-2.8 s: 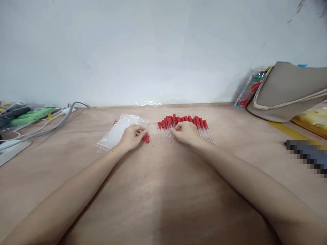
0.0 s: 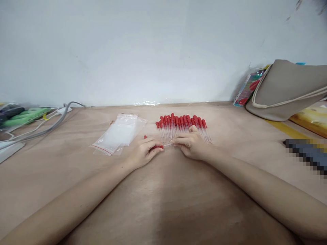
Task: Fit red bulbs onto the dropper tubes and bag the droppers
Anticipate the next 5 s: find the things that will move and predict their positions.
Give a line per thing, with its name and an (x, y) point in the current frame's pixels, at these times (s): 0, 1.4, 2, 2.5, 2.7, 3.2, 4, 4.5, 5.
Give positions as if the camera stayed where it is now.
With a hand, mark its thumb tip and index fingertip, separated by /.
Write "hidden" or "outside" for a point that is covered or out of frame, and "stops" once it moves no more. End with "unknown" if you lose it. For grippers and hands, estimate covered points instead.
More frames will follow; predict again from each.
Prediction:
red rubber bulb: (159, 146) (180, 121) hidden hidden hidden hidden hidden hidden hidden
clear dropper tube: (169, 144) (181, 132) hidden hidden hidden hidden hidden hidden hidden
red rubber bulb: (145, 137) hidden (144, 138) (133, 132) (137, 132) (150, 137) (160, 146) (159, 148) (159, 148)
clear dropper tube: hidden hidden hidden hidden hidden (164, 130) (170, 145) (169, 148) (168, 148)
left hand: (163, 149)/(164, 148) (149, 135)/(148, 133) (150, 141)/(146, 138) (131, 136)/(136, 134) (137, 135)/(140, 133) (153, 139)/(152, 138) (162, 147)/(164, 146) (163, 150)/(164, 149) (163, 150)/(166, 149)
right hand: (176, 143)/(172, 145) (176, 122)/(178, 128) (156, 129)/(158, 130) (149, 132)/(155, 127) (152, 131)/(157, 129) (166, 132)/(167, 133) (175, 146)/(171, 145) (174, 147)/(172, 148) (171, 148)/(172, 153)

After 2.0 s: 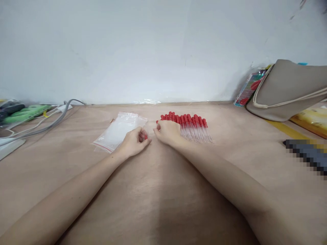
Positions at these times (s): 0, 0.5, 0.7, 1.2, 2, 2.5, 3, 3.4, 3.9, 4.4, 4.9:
red rubber bulb: (145, 136) (133, 130) (137, 130) (151, 135) (161, 144) (159, 146) (159, 146) (154, 129) (156, 118) (158, 121) hidden
clear dropper tube: hidden hidden hidden (165, 128) (170, 143) (169, 146) (168, 146) (162, 135) hidden hidden hidden
left hand: (151, 139)/(146, 137) (132, 134)/(137, 132) (137, 133)/(141, 131) (154, 137)/(153, 136) (162, 145)/(164, 144) (163, 148)/(165, 147) (163, 149)/(166, 147) (159, 132)/(155, 128) (162, 122)/(157, 117) (158, 122)/(154, 120) (130, 129)/(123, 125)
right hand: (156, 127)/(159, 128) (150, 130)/(156, 125) (153, 129)/(158, 128) (167, 130)/(167, 131) (176, 144)/(172, 144) (174, 145)/(172, 146) (171, 146)/(172, 151) (167, 139)/(163, 143) (180, 146)/(179, 147) stops

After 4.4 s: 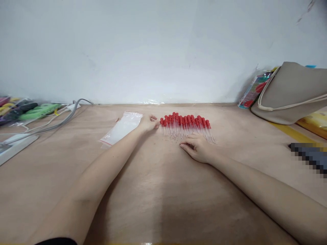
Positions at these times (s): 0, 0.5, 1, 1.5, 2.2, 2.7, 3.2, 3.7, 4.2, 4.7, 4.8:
clear zip bag: (121, 131) (123, 132) (121, 132) (125, 131) (173, 183) (165, 165) (163, 165) (164, 164) (169, 158) stops
dropper with red bulb: hidden hidden hidden hidden hidden hidden hidden hidden (180, 125) (179, 120) (181, 116)
left hand: (161, 122)/(158, 120) (135, 128)/(128, 124) (127, 127)/(126, 130) (138, 129)/(139, 123) (169, 181)/(178, 159) (163, 176)/(170, 156) unknown
right hand: (183, 145)/(181, 147) (183, 145)/(181, 147) (183, 145)/(180, 146) (184, 141)/(182, 142) (178, 154)/(177, 145) (186, 160)/(183, 159) (186, 168)/(180, 165) (189, 184)/(177, 173) (183, 117)/(183, 119) (178, 110)/(179, 112) (183, 105)/(184, 106)

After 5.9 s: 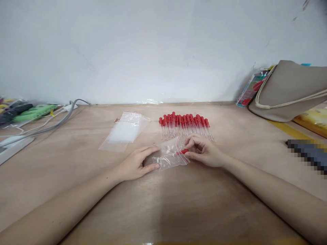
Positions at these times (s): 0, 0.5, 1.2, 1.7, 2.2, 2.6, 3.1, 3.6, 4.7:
dropper with red bulb: (177, 154) (176, 154) (171, 159) stops
dropper with red bulb: (174, 121) (174, 121) (174, 121) (197, 121) (198, 144) (201, 140) (187, 146) (177, 156) (173, 160)
left hand: (158, 166)/(162, 149) (154, 168)/(161, 153) (155, 167)/(164, 156) (155, 167)/(164, 156) (155, 167)/(164, 155) (155, 167)/(164, 155) (155, 167)/(164, 154) (156, 168)/(164, 151) (156, 165)/(164, 157)
right hand: (187, 155)/(188, 152) (186, 156)/(187, 153) (172, 113)/(176, 113) (199, 102)/(202, 107) (204, 130)/(206, 133) (210, 127)/(213, 130) (197, 141)/(199, 140) (183, 155)/(182, 153) (179, 118)/(182, 117)

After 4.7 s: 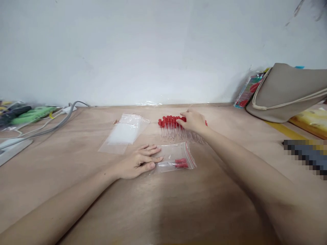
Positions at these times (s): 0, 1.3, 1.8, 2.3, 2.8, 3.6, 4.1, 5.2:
dropper with red bulb: (179, 126) (185, 154) (172, 158) stops
dropper with red bulb: hidden hidden (181, 127) (182, 127) (201, 122) (178, 152) (172, 154) (172, 155)
left hand: (155, 167)/(164, 159) (156, 170)/(164, 150) (156, 170)/(165, 154) (157, 170)/(165, 158) (157, 170)/(165, 157) (157, 170)/(164, 148) (158, 170)/(165, 149) (157, 170)/(163, 152)
right hand: (178, 120)/(181, 119) (192, 156)/(190, 152) (190, 148)/(186, 150) (181, 119)/(182, 118) (202, 109)/(205, 111) (184, 150)/(183, 149) (185, 149)/(186, 153) (203, 112)/(206, 114)

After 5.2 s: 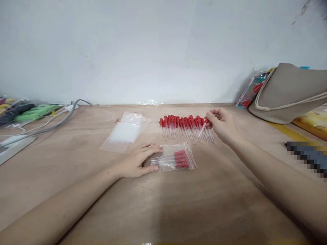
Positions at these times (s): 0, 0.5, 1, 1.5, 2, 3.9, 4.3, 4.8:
clear zip bag: (173, 157) (174, 156) (174, 157) (173, 156) (174, 156) hidden (225, 130) (225, 130)
clear zip bag: (119, 137) (119, 137) (119, 137) (119, 137) (119, 137) (121, 136) (165, 161) (168, 158)
dropper with red bulb: (202, 129) (196, 142) (185, 150) (175, 150) (171, 150) hidden hidden hidden
dropper with red bulb: hidden hidden hidden hidden hidden (196, 127) (196, 124) (200, 115)
left hand: (157, 169)/(164, 151) (157, 169)/(164, 149) (158, 168)/(164, 148) (158, 169)/(164, 148) (158, 169)/(165, 150) (132, 129)/(133, 124) (161, 177)/(170, 156) (161, 174)/(168, 160)
right hand: (205, 112)/(208, 114) (204, 132)/(206, 134) (191, 151)/(192, 148) (186, 146)/(185, 147) (186, 146)/(183, 150) unknown

